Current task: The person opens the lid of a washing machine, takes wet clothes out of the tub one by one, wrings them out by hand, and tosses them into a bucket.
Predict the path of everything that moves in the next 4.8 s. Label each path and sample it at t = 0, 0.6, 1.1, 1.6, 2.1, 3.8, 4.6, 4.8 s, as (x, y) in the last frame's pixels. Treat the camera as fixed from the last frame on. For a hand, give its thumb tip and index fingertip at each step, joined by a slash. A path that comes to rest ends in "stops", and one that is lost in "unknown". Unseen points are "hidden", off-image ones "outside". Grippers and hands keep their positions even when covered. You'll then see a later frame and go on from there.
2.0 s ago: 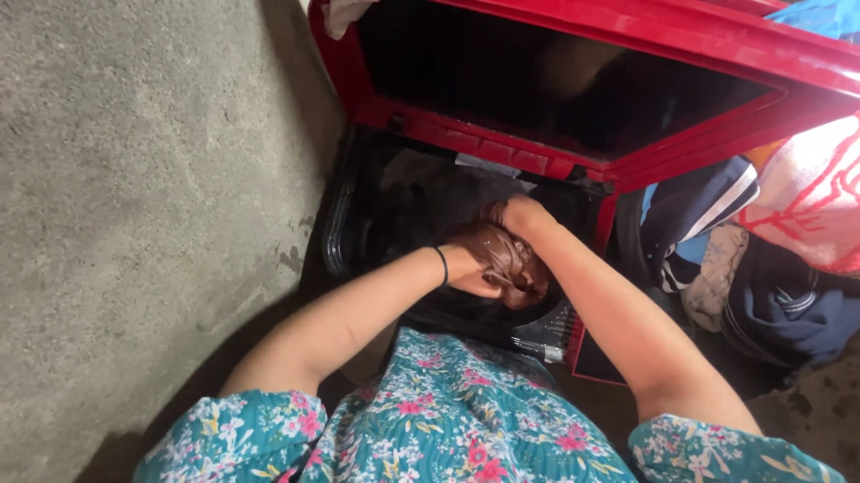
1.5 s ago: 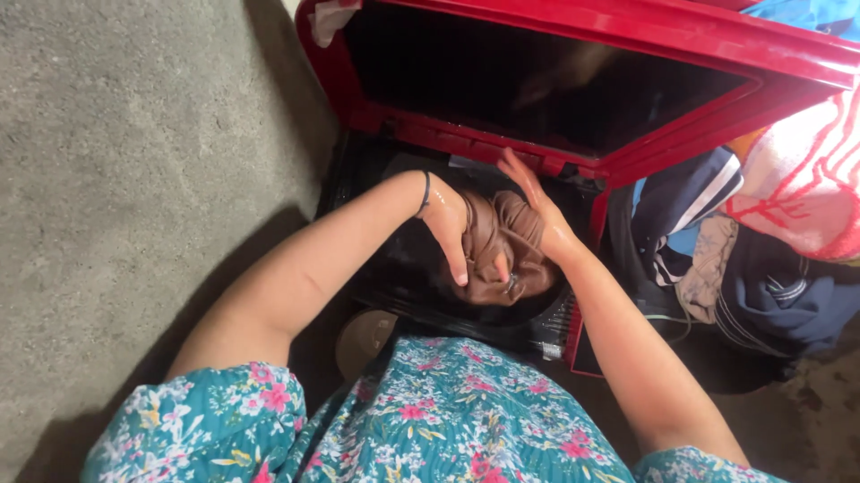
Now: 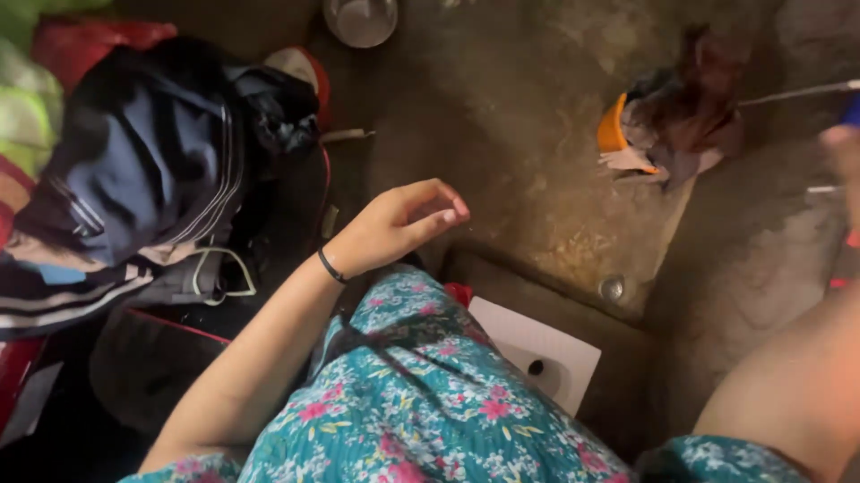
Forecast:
large grey-mauve garment: hidden hidden hidden hidden (187, 425) outside outside outside
left hand: (449, 217)/(460, 215) (202, 340)/(215, 330) outside outside outside outside outside outside
right hand: (776, 139)/(795, 115) (208, 344)/(178, 335) (234, 351)/(196, 345) (262, 369)/(238, 374) (236, 370)/(227, 365) unknown

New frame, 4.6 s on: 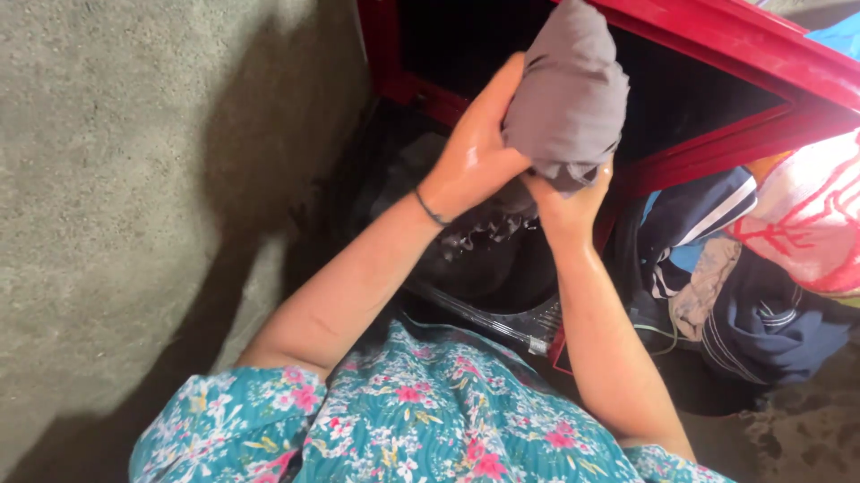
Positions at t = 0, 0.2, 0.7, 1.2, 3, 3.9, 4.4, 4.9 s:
large grey-mauve garment: (567, 114) (616, 118) (663, 120) (679, 162) outside hidden hidden hidden
left hand: (548, 145)/(543, 74) (480, 203)/(473, 120) (539, 243)/(551, 201) (462, 196)/(476, 167) outside (420, 250)/(413, 241) (434, 263)/(429, 250) (440, 259)/(437, 237)
right hand: (521, 166)/(571, 122) (566, 142)/(637, 99) (753, 97)/(767, 37) (642, 197)/(721, 129) unknown

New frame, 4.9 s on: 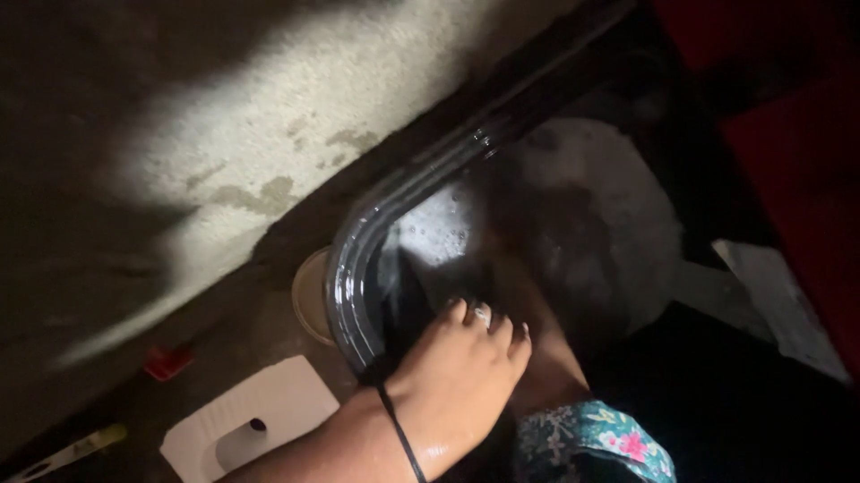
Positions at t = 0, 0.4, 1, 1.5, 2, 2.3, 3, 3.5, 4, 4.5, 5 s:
small white cloth: hidden hidden hidden (511, 360) (663, 457) (717, 452) (756, 445) outside (696, 454) (631, 414) hidden
left hand: (497, 376)/(513, 329) (506, 394)/(513, 334) (504, 384)/(507, 339) (502, 326)/(504, 315) (613, 331)/(601, 330) (716, 388)/(728, 392) (735, 379)/(731, 393) (711, 345)/(709, 381) (631, 349)/(634, 321) (649, 361)/(672, 364) outside
right hand: (487, 279)/(498, 252) (540, 272)/(558, 251) (521, 277)/(534, 264) (504, 342)/(503, 335) (783, 453)/(676, 404) outside/(767, 445) outside/(807, 476) outside outside outside unknown

